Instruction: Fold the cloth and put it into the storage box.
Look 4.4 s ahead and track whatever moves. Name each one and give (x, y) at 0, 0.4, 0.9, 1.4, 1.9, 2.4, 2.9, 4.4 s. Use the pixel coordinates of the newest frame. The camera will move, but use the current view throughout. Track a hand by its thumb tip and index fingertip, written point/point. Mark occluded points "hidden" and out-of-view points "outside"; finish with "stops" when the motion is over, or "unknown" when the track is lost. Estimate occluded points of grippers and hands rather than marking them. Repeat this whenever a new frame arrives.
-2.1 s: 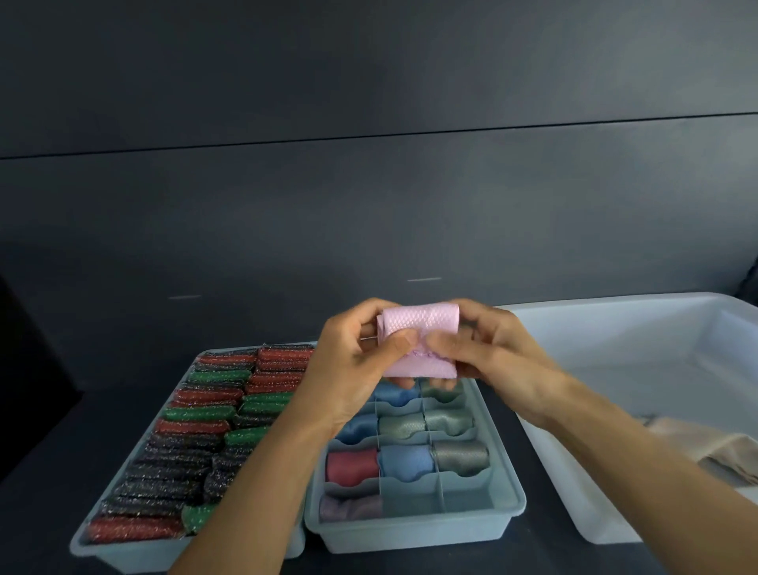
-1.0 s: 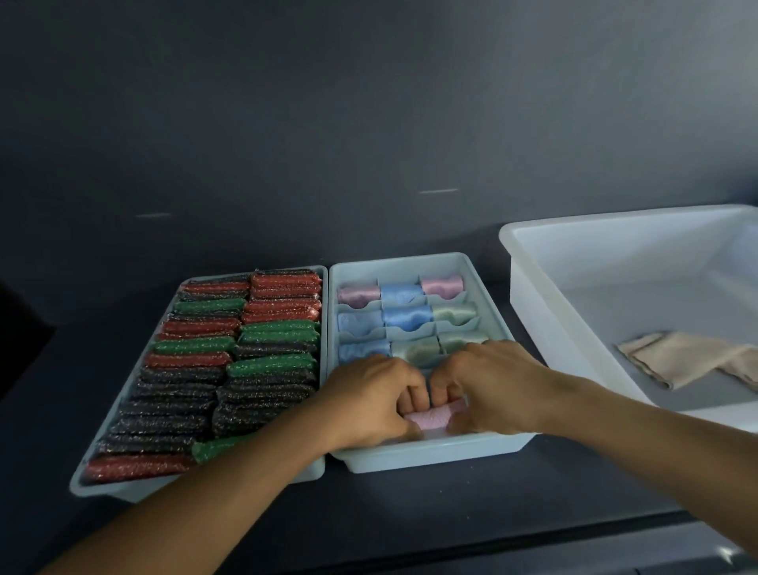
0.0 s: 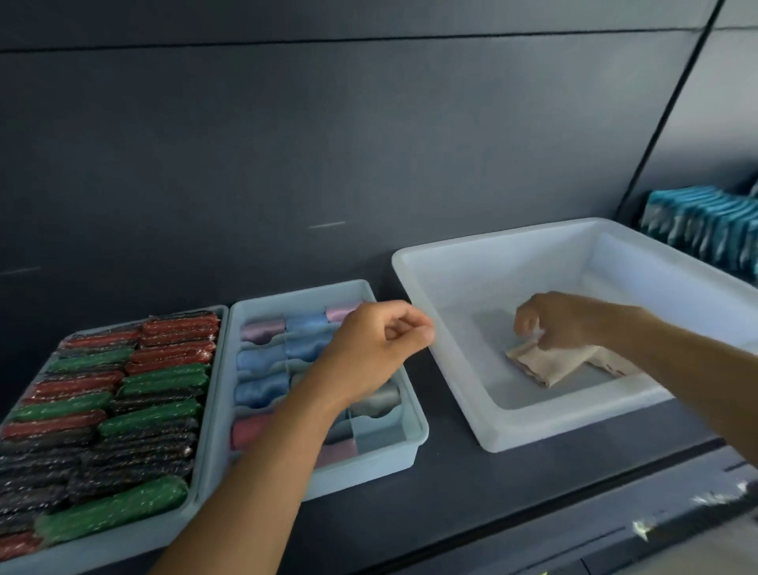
beige cloth: (571, 360) (576, 344) (482, 196) (434, 195) (397, 190) (354, 240) (352, 272) (351, 243)
left hand: (430, 333)/(435, 330) (437, 307)/(441, 305) (470, 200)/(474, 187) (388, 201)/(437, 227) (304, 249)/(310, 224) (246, 245)/(250, 251) (332, 215)/(340, 234) (333, 226)/(331, 221)
right hand: (547, 343)/(519, 336) (520, 327)/(539, 326) (445, 87)/(463, 102) (439, 27)/(466, 30) (501, 130)/(468, 119) (454, 213)/(451, 223) (345, 195)/(366, 233) (351, 218)/(332, 219)

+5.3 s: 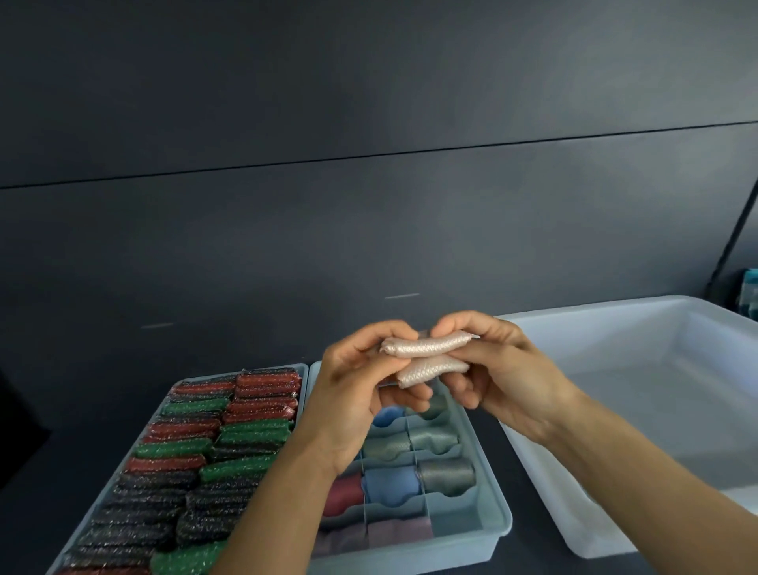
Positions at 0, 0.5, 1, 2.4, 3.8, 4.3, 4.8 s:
beige cloth: (429, 356) (451, 452) (468, 515) (461, 526) (454, 522) stops
left hand: (412, 351)/(424, 343) (448, 472)/(449, 447) (465, 512)/(460, 496) (352, 504)/(360, 492) (339, 372)/(347, 363) (350, 382)/(341, 385) (343, 378)/(341, 353)
right hand: (440, 348)/(435, 342) (461, 446)/(442, 418) (479, 442)/(452, 435) (446, 516)/(466, 515) (426, 412)/(430, 416) (411, 398)/(401, 385) (404, 403)/(402, 401)

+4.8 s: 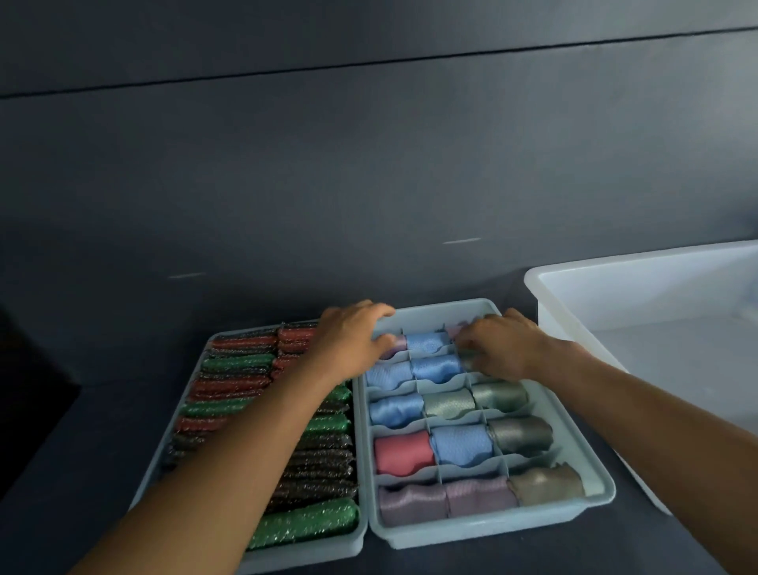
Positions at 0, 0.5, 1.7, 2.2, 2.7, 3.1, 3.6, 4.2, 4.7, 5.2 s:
left hand: (398, 332)/(391, 304) (288, 474)/(290, 422) (208, 343)/(215, 357) (248, 388)/(248, 342) (224, 450)/(246, 388) (231, 414)/(241, 401) (240, 410)/(251, 396) (221, 467)/(254, 427) (263, 506)/(262, 506) (213, 561)/(229, 431)
right hand: (465, 357)/(460, 354) (336, 510)/(322, 492) (272, 352)/(288, 344) (272, 390)/(287, 342) (258, 443)/(257, 390) (290, 399)/(293, 399) (297, 395)/(288, 408) (275, 430)/(267, 412) (287, 527)/(280, 532) (203, 562)/(233, 450)

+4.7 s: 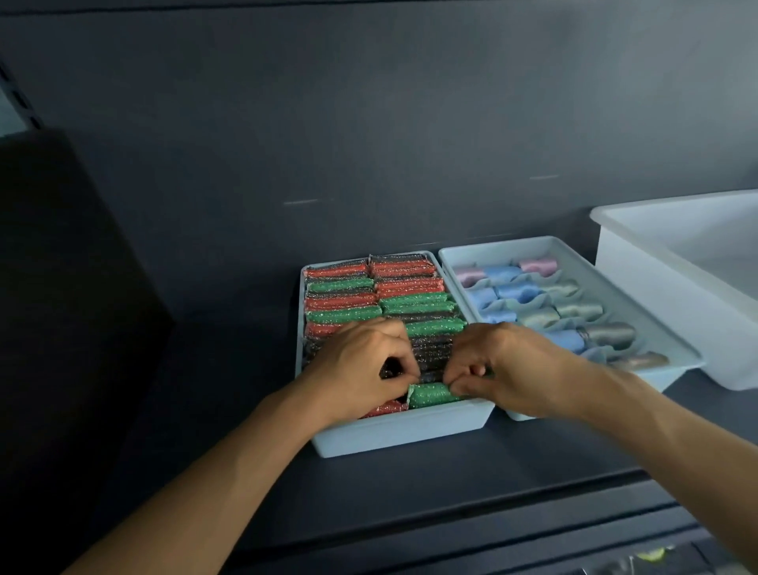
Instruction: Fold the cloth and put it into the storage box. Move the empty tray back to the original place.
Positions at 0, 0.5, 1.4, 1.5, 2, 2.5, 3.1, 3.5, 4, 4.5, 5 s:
white plastic tray: (699, 273) (699, 273) (699, 273) (699, 273) (699, 273) (699, 273) (699, 273) (699, 273) (707, 313) (674, 353) outside
left hand: (422, 375)/(420, 376) (407, 402)/(377, 322) (402, 349)/(363, 308) (400, 346)/(368, 314) (346, 312)/(346, 316) (498, 391)/(480, 341) (540, 404)/(503, 335) (541, 386)/(497, 342) (740, 303)/(697, 264) (720, 262)/(694, 226) outside
right hand: (447, 389)/(445, 391) (403, 400)/(389, 333) (400, 374)/(400, 314) (403, 372)/(401, 312) (406, 375)/(399, 314) (503, 361)/(504, 378) (521, 389)/(501, 375) (662, 345)/(656, 288) outside outside outside

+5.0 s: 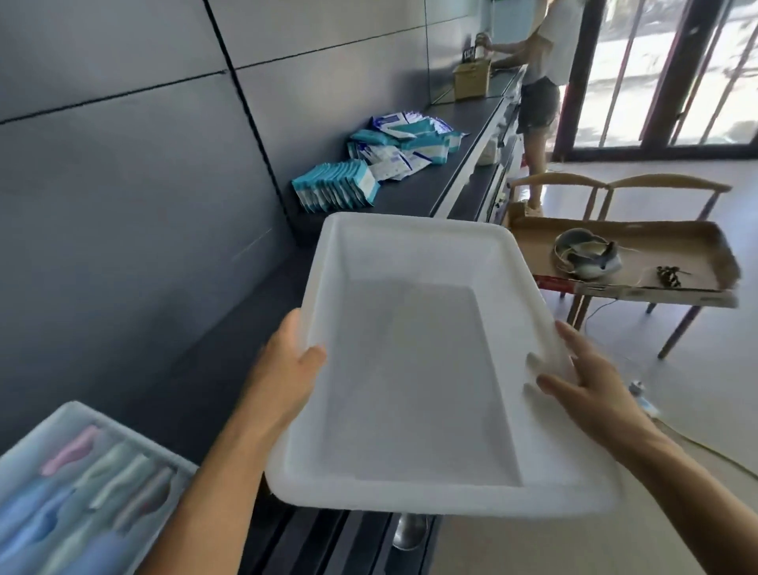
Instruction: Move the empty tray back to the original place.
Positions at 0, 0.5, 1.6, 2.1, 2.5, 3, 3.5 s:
white plastic tray: (426, 368) outside outside outside outside outside outside
left hand: (318, 347)/(328, 326) (628, 427)/(625, 383) outside outside outside outside outside
right hand: (538, 379)/(554, 317) outside outside outside outside outside outside

